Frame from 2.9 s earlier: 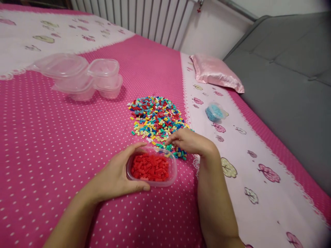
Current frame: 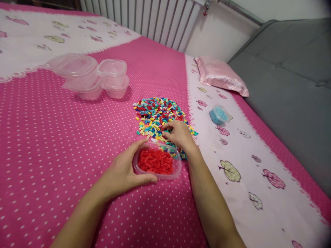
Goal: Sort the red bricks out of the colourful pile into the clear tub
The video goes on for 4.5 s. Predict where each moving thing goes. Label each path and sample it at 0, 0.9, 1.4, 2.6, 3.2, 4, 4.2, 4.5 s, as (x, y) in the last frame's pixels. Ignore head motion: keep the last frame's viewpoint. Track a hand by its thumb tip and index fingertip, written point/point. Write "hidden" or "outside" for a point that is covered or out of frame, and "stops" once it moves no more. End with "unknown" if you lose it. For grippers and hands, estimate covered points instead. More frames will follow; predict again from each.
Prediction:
right hand: (163, 134)/(162, 129) (169, 127)/(169, 125) (168, 125)/(169, 120) (162, 130)/(163, 129) (190, 113)/(191, 112) (173, 117)/(176, 121) (170, 124)/(172, 125) (171, 127)/(172, 126)

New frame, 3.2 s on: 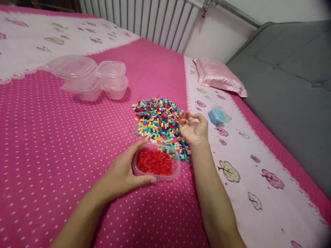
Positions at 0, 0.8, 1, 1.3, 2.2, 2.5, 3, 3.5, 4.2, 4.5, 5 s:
handful of small red bricks: (185, 121) hidden hidden hidden hidden (182, 112) hidden hidden hidden hidden (189, 119)
right hand: (189, 114)/(190, 113) (173, 118)/(175, 122) (170, 125)/(171, 126) (170, 128)/(171, 127) (175, 115)/(179, 116) (181, 112)/(183, 111) (177, 119)/(178, 120) (173, 128)/(174, 126) (173, 131)/(173, 129) (171, 127)/(174, 126) (188, 113)/(192, 112)

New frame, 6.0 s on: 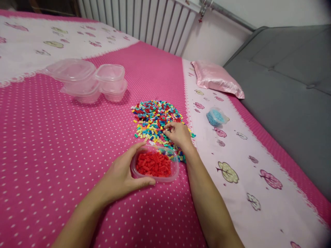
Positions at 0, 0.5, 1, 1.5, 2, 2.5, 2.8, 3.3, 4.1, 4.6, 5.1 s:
right hand: (164, 131)/(164, 128) (167, 132)/(166, 133) (180, 117)/(180, 117) (183, 114)/(179, 114) (165, 125)/(164, 125) (169, 137)/(165, 131) (170, 137)/(167, 133) (166, 134)/(169, 137) (167, 127)/(166, 128) (175, 118)/(173, 117) (174, 116)/(175, 120)

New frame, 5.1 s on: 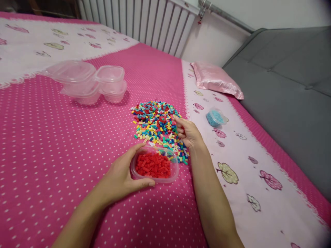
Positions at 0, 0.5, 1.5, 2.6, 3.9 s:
right hand: (174, 117)/(175, 121) (165, 134)/(162, 130) (165, 134)/(163, 132) (172, 117)/(166, 118) (171, 130)/(167, 128)

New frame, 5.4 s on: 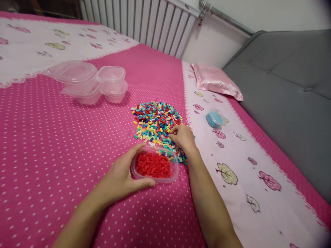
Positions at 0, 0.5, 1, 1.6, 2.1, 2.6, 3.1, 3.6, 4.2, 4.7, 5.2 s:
handful of small red bricks: hidden (175, 120) hidden hidden (179, 121) hidden hidden hidden hidden (175, 127) hidden
right hand: (172, 135)/(170, 134) (176, 119)/(180, 118) (166, 130)/(166, 128) (167, 132)/(166, 132) (182, 119)/(181, 119) (177, 119)/(176, 118) (161, 129)/(156, 123) (160, 131)/(159, 127) (164, 123)/(165, 124) (174, 115)/(176, 116) (162, 127)/(160, 123)

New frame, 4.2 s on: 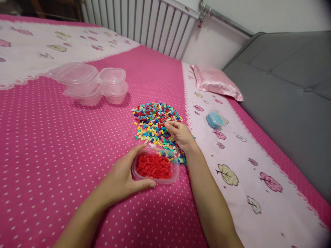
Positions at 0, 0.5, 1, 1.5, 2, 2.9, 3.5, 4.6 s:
handful of small red bricks: hidden (175, 128) hidden hidden hidden (190, 125) hidden hidden
right hand: (165, 124)/(165, 125) (174, 116)/(177, 117) (162, 128)/(161, 124) (159, 132)/(158, 128) (159, 130)/(158, 129) (188, 115)/(185, 116) (184, 125)/(181, 130) (179, 130)/(178, 128)

